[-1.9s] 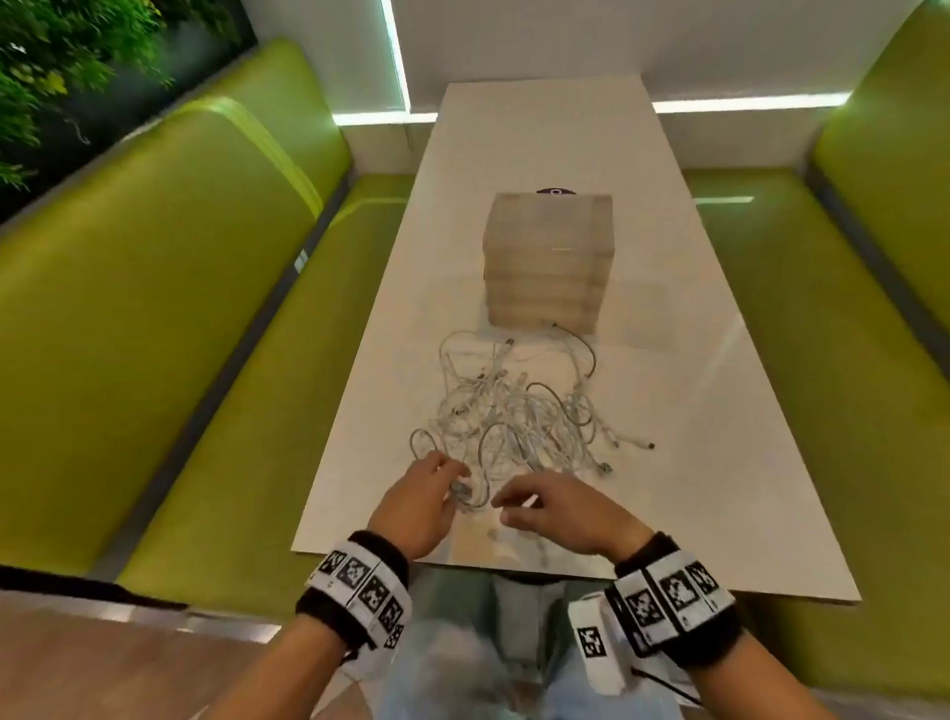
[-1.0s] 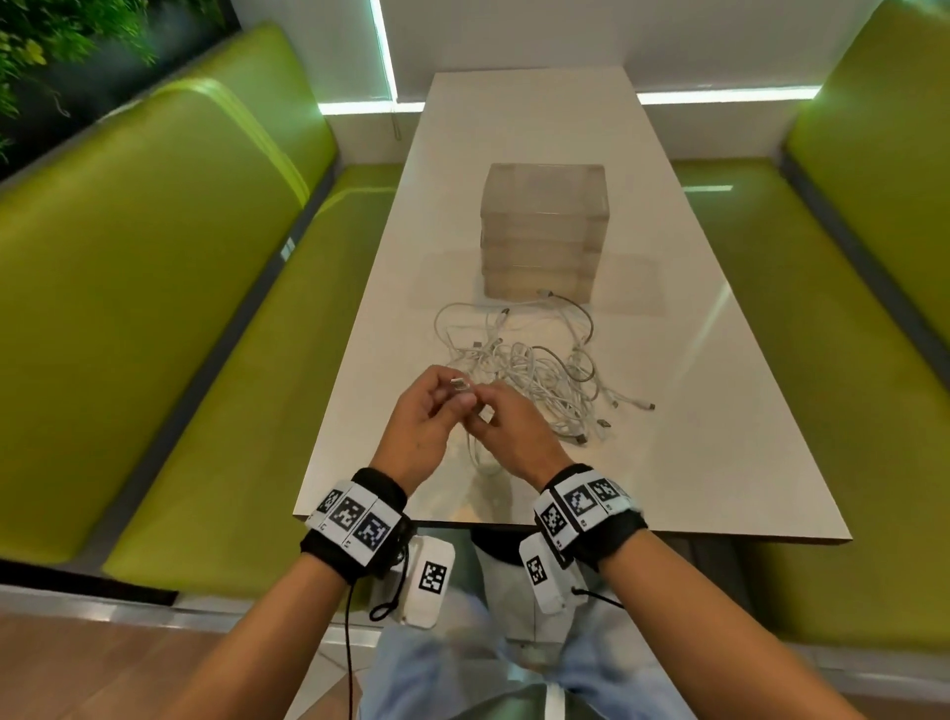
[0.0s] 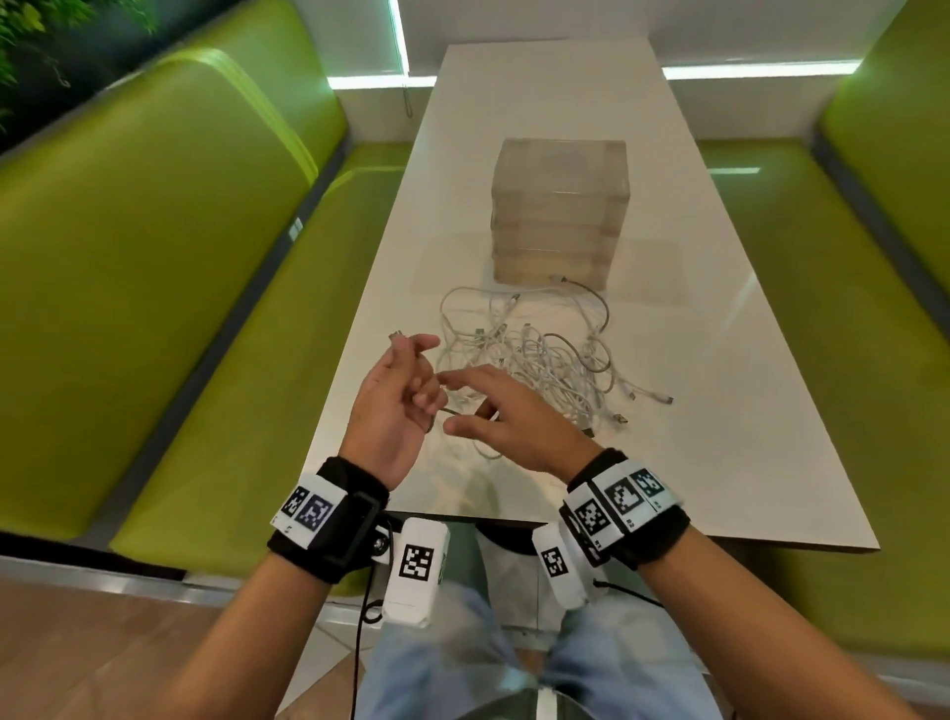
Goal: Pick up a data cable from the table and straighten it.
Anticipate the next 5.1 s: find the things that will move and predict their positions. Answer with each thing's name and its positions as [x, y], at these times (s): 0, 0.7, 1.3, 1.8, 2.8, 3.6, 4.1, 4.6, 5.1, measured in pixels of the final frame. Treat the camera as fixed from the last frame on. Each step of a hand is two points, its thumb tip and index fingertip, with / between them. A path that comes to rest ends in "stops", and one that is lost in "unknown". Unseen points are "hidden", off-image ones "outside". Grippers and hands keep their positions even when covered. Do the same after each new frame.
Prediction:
grey braided data cable: [448, 407] [476, 408] [486, 408] [467, 393] [485, 408] [469, 400] [469, 357] [495, 384] [473, 349]
left hand: [404, 335]/[437, 342] [416, 374]/[412, 385] [432, 367]/[439, 365] [365, 343]/[387, 352] [462, 351]/[485, 355] [464, 353]/[461, 364] [406, 319]/[415, 329] [512, 383]/[507, 392] [455, 341]/[446, 341]
right hand: [444, 418]/[435, 376] [468, 385]/[470, 382] [472, 413]/[474, 412] [512, 390]/[509, 396] [488, 373]/[483, 376] [498, 377]/[492, 391] [522, 391]/[519, 399] [517, 379]/[510, 394] [536, 367]/[523, 380]

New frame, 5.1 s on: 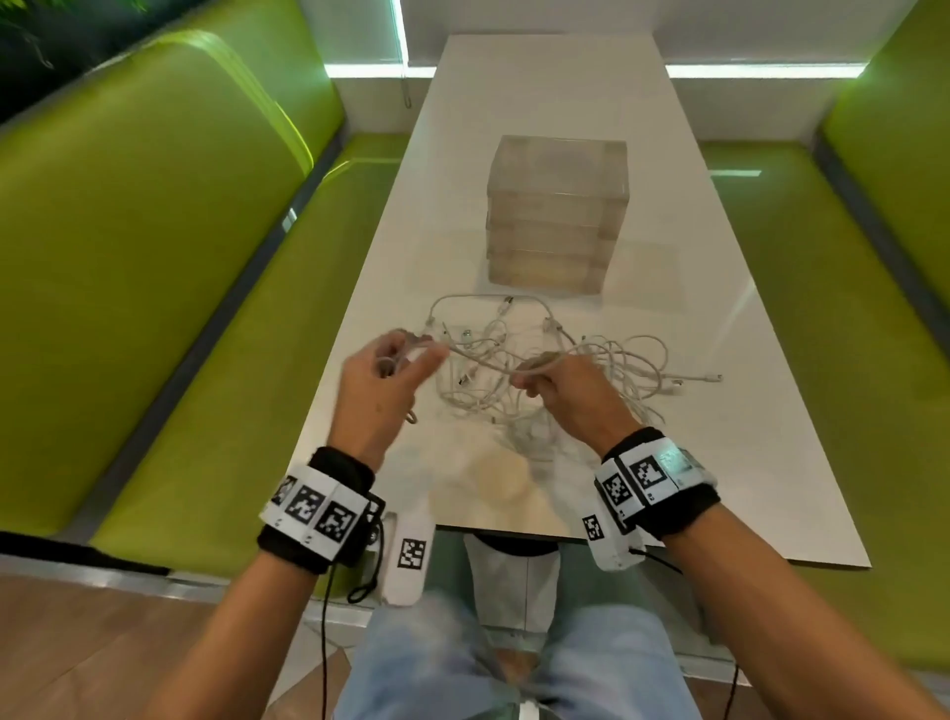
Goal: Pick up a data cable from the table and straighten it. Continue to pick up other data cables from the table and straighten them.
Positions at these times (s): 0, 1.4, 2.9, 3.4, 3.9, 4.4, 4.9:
grey braided data cable: [463, 355] [381, 318] [481, 471] [448, 527] [442, 495] [467, 498] [496, 517]
left hand: [444, 347]/[434, 347] [395, 318]/[380, 321] [507, 481]/[504, 470] [449, 419]/[461, 400] [453, 406]/[473, 419] [477, 418]/[501, 433] [518, 429]/[539, 446]
right hand: [528, 374]/[514, 387] [527, 384]/[521, 392] [519, 493]/[501, 421] [523, 524]/[511, 528] [532, 502]/[516, 471] [547, 421]/[543, 417] [540, 437]/[531, 426]

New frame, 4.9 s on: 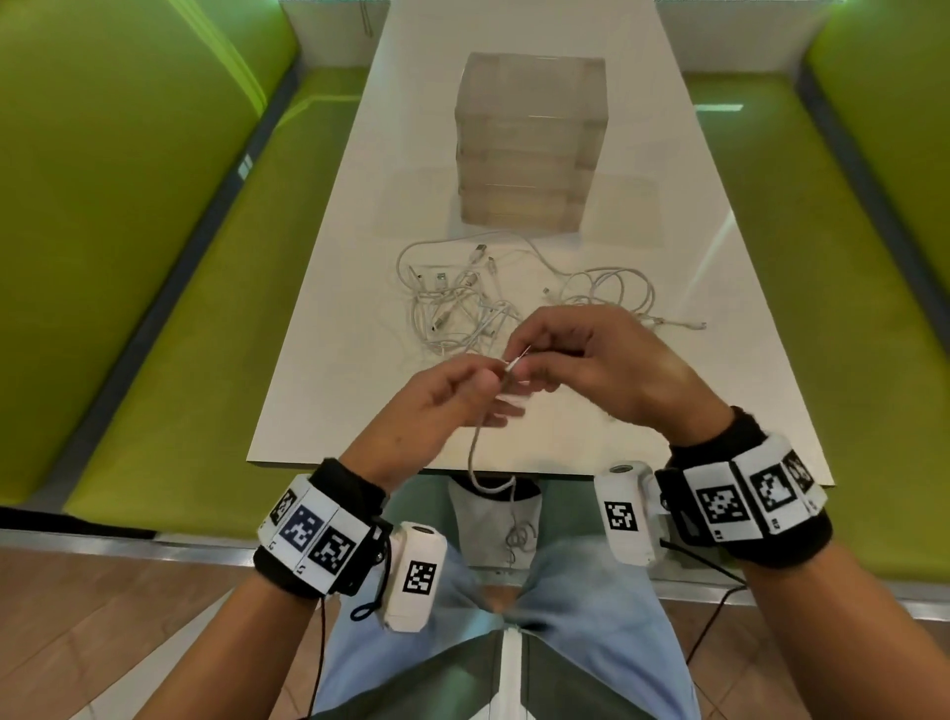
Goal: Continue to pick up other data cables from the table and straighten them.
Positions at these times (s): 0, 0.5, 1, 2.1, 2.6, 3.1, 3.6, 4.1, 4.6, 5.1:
grey braided data cable: [473, 453] [460, 453] [476, 451] [481, 408] [401, 402] [464, 369] [401, 360] [429, 358] [417, 364] [385, 396]
white data cable: [599, 349] [601, 352] [610, 351] [509, 337] [497, 326] [517, 312] [491, 329] [512, 295] [490, 313] [479, 341]
left hand: [493, 362]/[516, 382] [467, 364]/[475, 370] [480, 366]/[478, 367] [465, 303]/[482, 303] [397, 273]/[414, 288] [497, 290]/[508, 322] [443, 279]/[449, 294] [476, 280]/[473, 298] [463, 292]/[455, 308] [408, 253]/[404, 281]
right hand: [516, 371]/[507, 360] [615, 406]/[605, 407] [627, 399]/[619, 396] [498, 348]/[494, 333] [579, 304]/[549, 310] [521, 303]/[532, 314] [555, 325]/[528, 317] [537, 309]/[550, 317] [523, 309]/[529, 317] [547, 329]/[551, 329]

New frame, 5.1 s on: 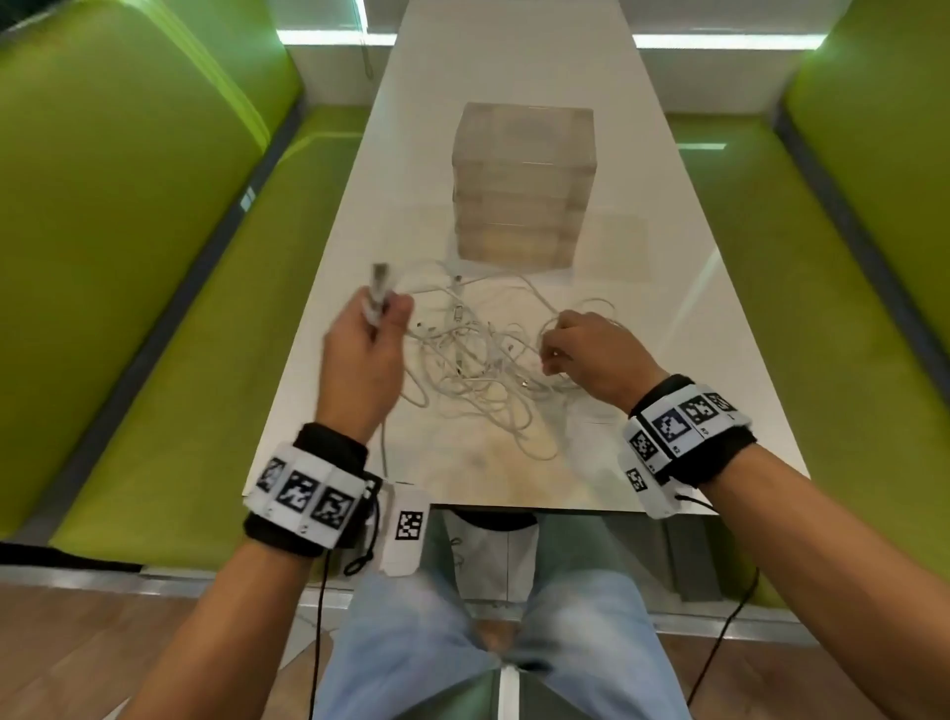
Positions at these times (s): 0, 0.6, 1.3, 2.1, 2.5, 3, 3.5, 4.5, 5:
grey braided data cable: [383, 434] [367, 449] [410, 458] [416, 474] [433, 464] [450, 464] [482, 406] [397, 420] [466, 401]
white data cable: [475, 379] [456, 396] [467, 544] [466, 498] [485, 495] [493, 492] [523, 474] [469, 456] [491, 471]
white data cable: hidden [581, 352] [581, 352] [581, 352] [609, 355] [631, 341] [571, 383] [501, 330] [533, 376]
left hand: [407, 295]/[403, 321] [430, 358]/[412, 387] [408, 348]/[435, 354] [429, 360]/[454, 375] [444, 364]/[469, 382] [464, 369]/[487, 381] [505, 336]/[526, 325] [339, 298]/[360, 313] [504, 345]/[506, 347]
right hand: [541, 364]/[545, 363] [559, 347]/[545, 341] [501, 538]/[487, 518] [577, 391]/[564, 393] [682, 388]/[678, 381] [732, 300]/[722, 296] [521, 331]/[531, 319] [565, 318]/[556, 328] [503, 323]/[500, 338]

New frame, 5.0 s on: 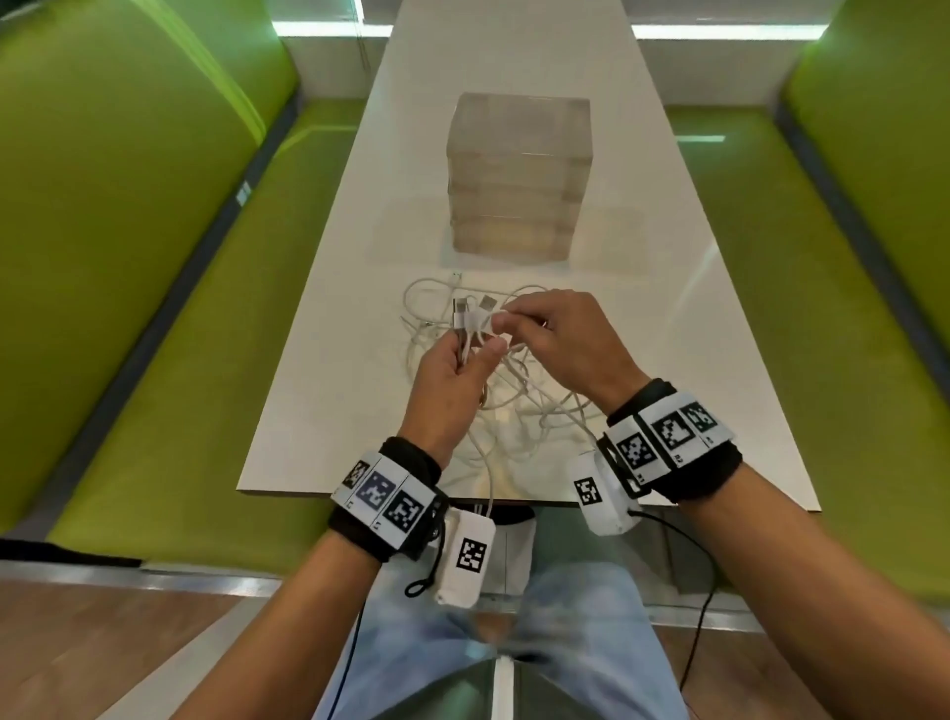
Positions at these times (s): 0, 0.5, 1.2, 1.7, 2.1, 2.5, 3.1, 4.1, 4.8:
grey braided data cable: [460, 393] [376, 419] [420, 386] [455, 389] [419, 430] [414, 390] [434, 387] [388, 412] [461, 435]
white data cable: [485, 463] [438, 452] [454, 460] [468, 463] [466, 456] [451, 463] [462, 460] [447, 445] [494, 456]
white data cable: [520, 364] [499, 325] [495, 322] [501, 359] [488, 330] [477, 333] [486, 348] [466, 362] [510, 366]
left hand: [498, 337]/[500, 339] [350, 288]/[366, 305] [450, 308]/[452, 329] [495, 335]/[495, 348] [441, 303]/[448, 329] [447, 318]/[448, 335] [476, 323]/[476, 335] [379, 298]/[389, 304] [492, 333]/[497, 352]
right hand: [497, 315]/[494, 330] [566, 330]/[555, 345] [522, 329]/[529, 339] [509, 334]/[495, 339] [515, 329]/[519, 332] [490, 330]/[499, 344] [491, 342]/[491, 353] [523, 327]/[523, 341] [488, 340]/[504, 347]

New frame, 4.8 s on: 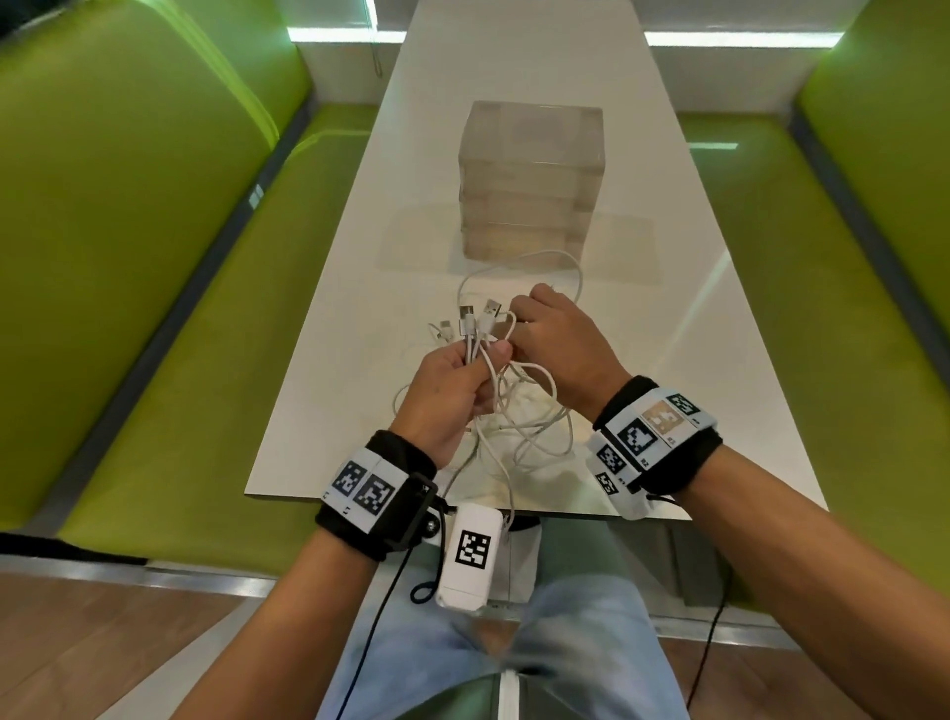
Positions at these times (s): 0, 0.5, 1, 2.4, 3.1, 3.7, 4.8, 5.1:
grey braided data cable: [469, 445] [404, 435] [409, 461] [403, 474] [397, 481] [397, 468] [477, 473] [469, 469]
white data cable: [502, 468] [451, 464] [444, 484] [442, 496] [435, 507] [438, 490] [498, 490] [492, 486]
white data cable: [520, 379] [476, 387] [478, 408] [475, 435] [456, 471] [444, 480] [501, 482] [497, 478]
tangle of white cables: [522, 393] [522, 393] [522, 393] [522, 393] [522, 393] [522, 393] [550, 414] [535, 390]
left hand: [502, 343]/[506, 362] [426, 324]/[431, 343] [447, 363]/[450, 385] [400, 371]/[400, 388] [387, 361]/[389, 386] [367, 335]/[380, 361] [498, 381]/[523, 382] [470, 368]/[490, 369]
right hand: [498, 350]/[513, 357] [535, 345]/[531, 330] [515, 355]/[500, 332] [488, 435]/[480, 430] [508, 484]/[489, 466] [487, 525]/[473, 506] [535, 377]/[537, 359] [506, 394]/[524, 354]

